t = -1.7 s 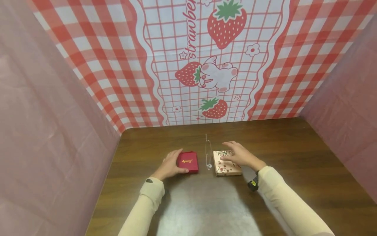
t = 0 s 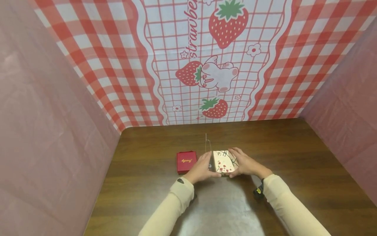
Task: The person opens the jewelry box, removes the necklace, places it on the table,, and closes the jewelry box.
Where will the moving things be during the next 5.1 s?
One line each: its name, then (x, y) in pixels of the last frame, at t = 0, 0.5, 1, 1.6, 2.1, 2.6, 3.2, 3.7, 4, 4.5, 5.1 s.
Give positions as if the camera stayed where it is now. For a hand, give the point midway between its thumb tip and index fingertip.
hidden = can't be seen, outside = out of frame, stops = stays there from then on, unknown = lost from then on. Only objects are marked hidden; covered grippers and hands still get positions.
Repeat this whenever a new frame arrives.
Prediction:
cream floral box lid: (226, 162) (226, 162) (226, 163) (227, 162) (227, 163) (228, 158) (228, 155) (228, 155) (229, 155) (229, 154) (232, 148)
right hand: (232, 161) (232, 162) (232, 163) (233, 163) (233, 163) (234, 159) (234, 156) (234, 156) (235, 157) (234, 156) (238, 149)

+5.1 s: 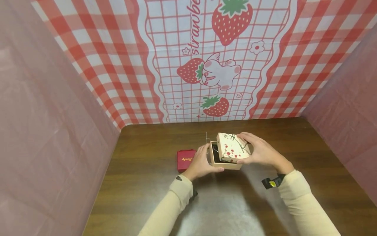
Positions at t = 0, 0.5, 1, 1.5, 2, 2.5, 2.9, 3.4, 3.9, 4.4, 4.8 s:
cream floral box lid: (234, 147) (242, 143) (249, 142) (260, 145) (267, 152) (271, 160) (271, 162) (273, 163) (275, 161) stops
black velvet insert pad: (219, 155) (225, 157) stops
silver beaded necklace: (216, 151) (223, 153) (225, 153) stops
right hand: (240, 149) (247, 146) (255, 145) (266, 148) (273, 154) (278, 161) (278, 163) (278, 163) (273, 154) (254, 153) (244, 156)

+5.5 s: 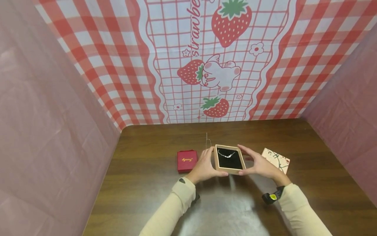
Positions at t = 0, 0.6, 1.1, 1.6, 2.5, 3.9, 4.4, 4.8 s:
cream jewelry box base: (229, 159) (232, 161) (233, 164) (234, 166) stops
black velvet insert pad: (229, 159) (232, 161) (233, 164) (234, 166) (233, 168) (233, 168) (231, 170) (229, 170)
silver beaded necklace: (228, 157) (230, 158) (232, 162) (232, 164) (232, 165) (231, 165) (228, 163) (226, 164)
left hand: (225, 159) (226, 159) (228, 161) (228, 164) stops
right hand: (241, 158) (243, 160) (244, 163) (244, 165) (243, 166) (235, 154) (229, 162) (228, 163)

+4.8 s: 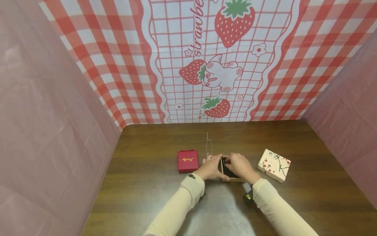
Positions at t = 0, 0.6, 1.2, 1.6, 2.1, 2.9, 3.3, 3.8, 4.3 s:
silver beaded necklace: (227, 164) hidden hidden hidden (230, 159) stops
right hand: (228, 164) (231, 165) (230, 163) (231, 163) (233, 158) (237, 155) stops

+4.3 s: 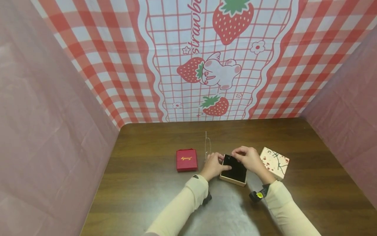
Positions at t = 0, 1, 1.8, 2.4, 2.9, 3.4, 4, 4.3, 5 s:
black velvet insert pad: (234, 168) (231, 165) (231, 163) (233, 158) (233, 161) (233, 162) (238, 164) (237, 163) (233, 159)
silver beaded necklace: (230, 156) (230, 156) (231, 156) (231, 150) (232, 149) (232, 149) (231, 142) (232, 140) (246, 142)
left hand: (231, 164) (227, 160) (228, 157) (228, 152) (228, 153) (229, 154) (232, 157) (231, 157) (228, 153)
right hand: (236, 153) (234, 153) (236, 151) (237, 148) (237, 147) (237, 147) (234, 140) (237, 135) (245, 133)

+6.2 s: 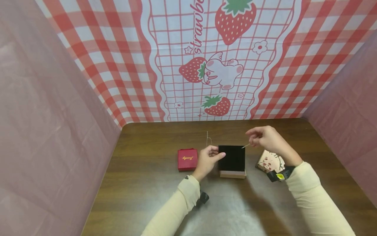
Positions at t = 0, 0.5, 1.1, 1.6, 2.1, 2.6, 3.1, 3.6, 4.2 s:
black velvet insert pad: (232, 159) (233, 161) (229, 166) (227, 162) stops
silver beaded necklace: (248, 144) (250, 139) (254, 133) (256, 133) (257, 136) (258, 138) (260, 136) (261, 130) (252, 142)
right hand: (253, 138) (254, 130) (259, 122) (260, 122) (260, 127) (260, 128) (263, 128) (266, 115) (259, 139)

